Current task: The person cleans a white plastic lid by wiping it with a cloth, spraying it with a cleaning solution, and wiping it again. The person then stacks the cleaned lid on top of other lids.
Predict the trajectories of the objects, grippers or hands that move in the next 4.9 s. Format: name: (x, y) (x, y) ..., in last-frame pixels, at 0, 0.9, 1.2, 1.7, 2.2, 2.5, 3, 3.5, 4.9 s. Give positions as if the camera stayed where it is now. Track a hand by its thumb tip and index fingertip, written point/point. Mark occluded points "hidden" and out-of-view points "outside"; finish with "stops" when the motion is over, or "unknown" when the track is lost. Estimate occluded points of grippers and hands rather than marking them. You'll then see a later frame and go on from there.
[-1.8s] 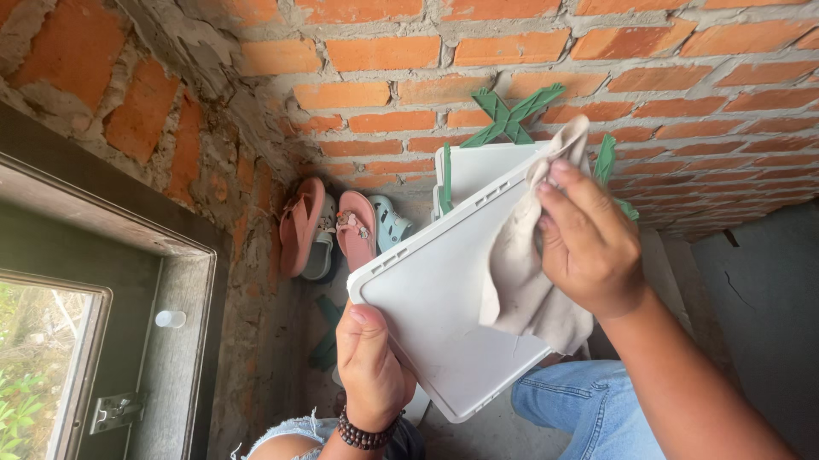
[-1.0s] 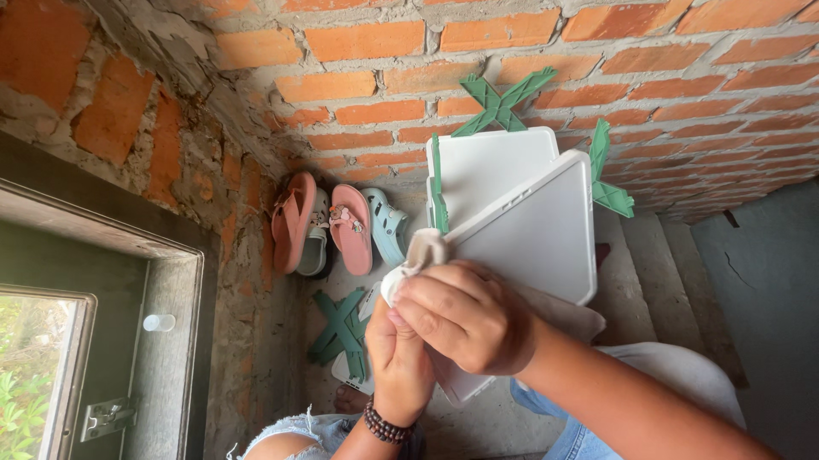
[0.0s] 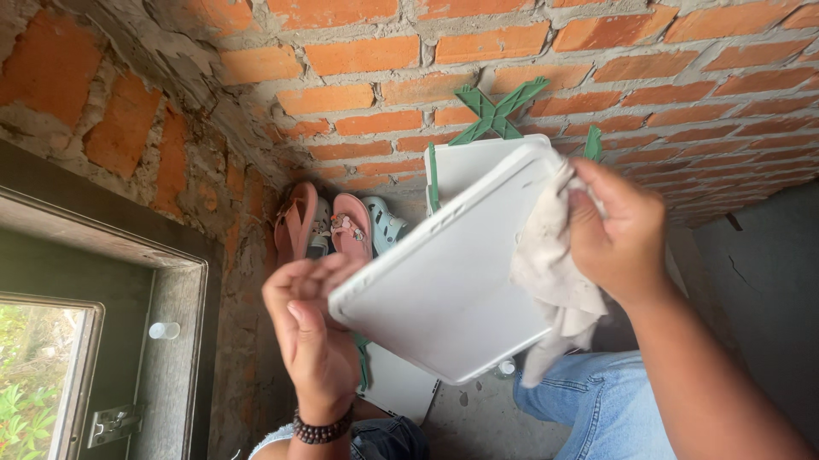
white plastic lid: (450, 266) (473, 357) (473, 357) (471, 361) (457, 335) (441, 323) (420, 290) (426, 284) (417, 280)
beige cloth: (553, 262) (459, 291) (456, 289) (468, 295) (507, 300) (522, 277) (564, 236) (560, 242) hidden
left hand: (296, 303)/(310, 266) (453, 321)/(444, 303) (457, 323)/(444, 307) (463, 337)/(446, 327) (429, 347)/(420, 318) (387, 345)/(380, 293) (325, 308)/(327, 264) (319, 309)/(325, 266) (349, 287)/(363, 264)
right hand: (568, 186)/(567, 160) (457, 271)/(466, 246) (450, 275)/(454, 250) (469, 278)/(476, 261) (509, 250)/(517, 242) (533, 209)/(537, 207) (605, 194)/(628, 186) (592, 189)/(577, 191) unknown

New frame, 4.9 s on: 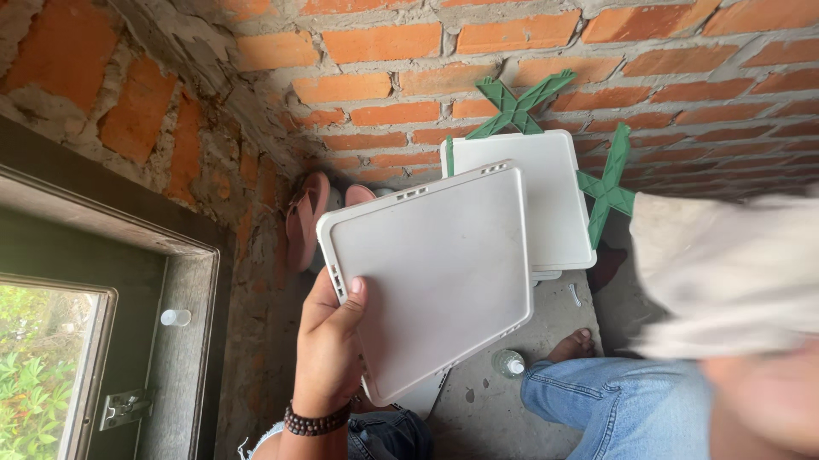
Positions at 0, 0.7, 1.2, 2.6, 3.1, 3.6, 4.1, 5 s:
white plastic lid: (429, 275) (459, 293) (506, 301) (482, 309) (462, 362) (472, 322) (476, 348) (456, 310)
beige cloth: hidden (532, 244) (545, 252) (531, 244) (521, 258) (512, 282) (540, 260) (481, 268)
left hand: (360, 280)/(374, 257) (415, 303)/(420, 268) (459, 311)/(449, 273) (455, 314)/(445, 292) (441, 325)/(438, 303) (364, 283)/(428, 264) (391, 285)/(441, 280) (353, 285)/(383, 260)

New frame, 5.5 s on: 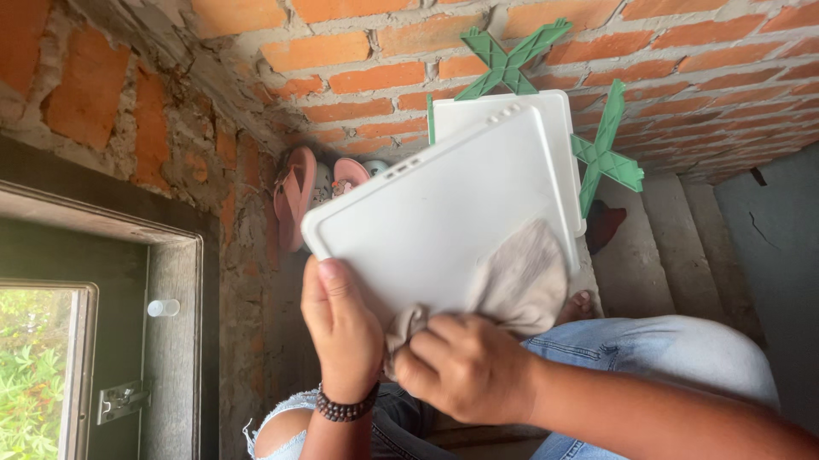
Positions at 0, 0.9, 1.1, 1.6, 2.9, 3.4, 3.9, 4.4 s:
white plastic lid: (445, 236) (406, 222) (412, 227) (472, 294) (431, 261) (365, 218) (359, 190) (336, 154)
beige cloth: (505, 287) (713, 176) (649, 194) (531, 239) (551, 210) (514, 228) (468, 257) (420, 366)
left hand: (328, 267)/(360, 269) (259, 267)/(299, 269) (268, 266)/(308, 257) (417, 282)/(416, 286) (320, 276)/(343, 280) (223, 284)/(267, 264) (236, 308)/(248, 263) (201, 311)/(206, 249)
right hand: (421, 368)/(419, 354) (776, 142)/(744, 129) (720, 145)/(702, 145) (550, 241)/(556, 206) (555, 175)/(542, 166) (520, 199)/(510, 200) (484, 232)/(463, 235) (411, 356)/(404, 341)

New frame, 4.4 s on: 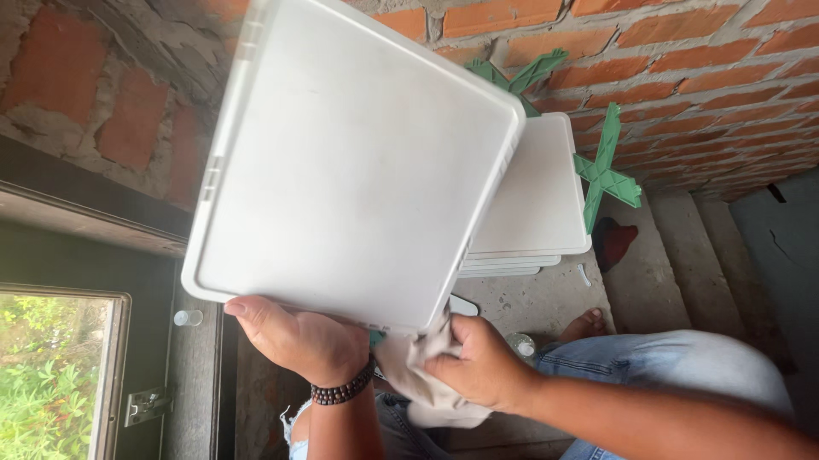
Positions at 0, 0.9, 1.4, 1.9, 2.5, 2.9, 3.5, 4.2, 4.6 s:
white plastic lid: (352, 166) (424, 204) (467, 200) (325, 210) (487, 226) (407, 242) (439, 249) (414, 228) (364, 261)
beige cloth: (429, 371) (596, 218) (421, 269) (490, 310) (419, 349) (555, 256) (653, 265) (531, 275) (436, 325)
left hand: (227, 310)/(230, 254) (320, 282)/(346, 233) (374, 306)/(399, 255) (197, 338)/(230, 261) (397, 297)/(416, 288) (259, 326)/(302, 247) (241, 286)/(295, 233) (402, 360)/(387, 255) (383, 380)/(373, 313)
right hand: (421, 361)/(414, 347) (678, 180)/(640, 141) (424, 324)/(423, 303) (514, 320)/(498, 309) (442, 367)/(442, 333) (582, 203)/(572, 176) (663, 234)/(585, 214) (518, 336)/(517, 326) (467, 383)/(460, 378)

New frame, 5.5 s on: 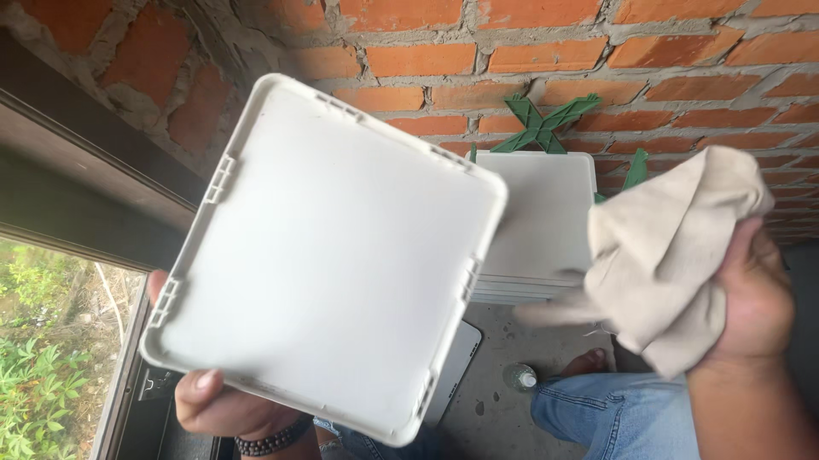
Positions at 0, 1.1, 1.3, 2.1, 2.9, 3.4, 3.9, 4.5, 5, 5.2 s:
white plastic lid: (330, 256) (526, 303) (445, 269) (502, 299) (392, 261) (463, 295) (552, 162) (440, 219) (585, 276) (617, 280)
beige cloth: (672, 256) (715, 191) (684, 227) (491, 299) (587, 266) (623, 295) (708, 247) (645, 266) hidden hidden
left hand: (212, 368)/(175, 286) (368, 347)/(418, 278) (323, 333)/(364, 256) (383, 302)/(436, 243) (222, 304)/(272, 232) (260, 294)/(328, 237) (316, 265)/(350, 269) (296, 282)/(336, 239) (426, 287)/(441, 289) (473, 289)/(492, 265)
right hand: (744, 227)/(687, 195) (739, 205)/(704, 184) (766, 208)/(736, 185) (449, 333)/(435, 288) (612, 259)/(583, 241) (614, 290)/(581, 260) (709, 219)/(673, 190) (658, 229)/(595, 209) (631, 258)/(621, 249) (610, 277)/(609, 268)

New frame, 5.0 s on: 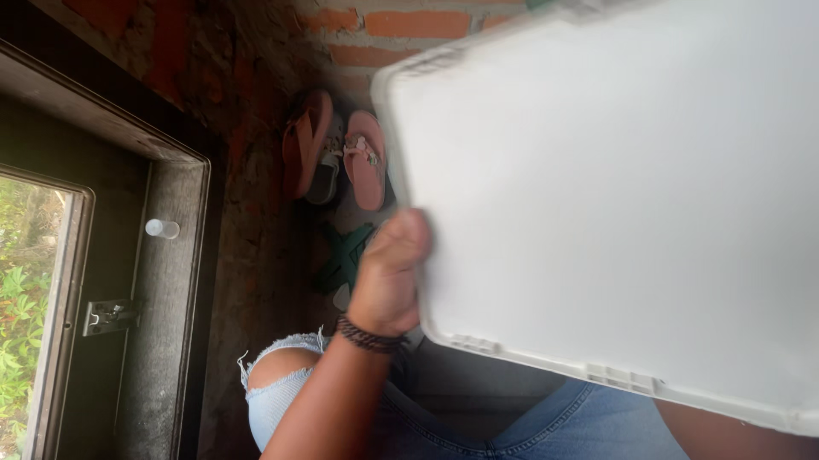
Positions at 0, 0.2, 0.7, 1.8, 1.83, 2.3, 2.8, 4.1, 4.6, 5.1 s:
white plastic lid: (614, 204) (647, 210) (581, 181) (605, 195) (602, 196) (362, 159) (378, 116) (454, 141) (497, 168) (497, 174)
beige cloth: hidden hidden hidden hidden hidden hidden hidden (334, 197) (350, 199) (366, 201)
clear spray bottle: (504, 307) (504, 307) (504, 307) (504, 307) (504, 307) (504, 307) (478, 293) (633, 229) (623, 225) (600, 209)
left hand: (426, 215)/(442, 217) (479, 219)/(500, 193) (396, 195)/(435, 177) (407, 184)/(471, 169) (402, 185)/(465, 170) (213, 199)/(276, 201) (204, 179)/(268, 201) (350, 188)/(392, 174) (382, 186)/(429, 177) (401, 196)/(432, 168)
right hand: (653, 190)/(637, 183) (623, 212)/(619, 204) (557, 258)/(573, 244) (573, 287)/(593, 257) (574, 288)/(594, 258) (506, 316)/(519, 284) (487, 297)/(484, 283) (699, 185)/(615, 161) (632, 220)/(626, 119) (561, 215)/(583, 152)

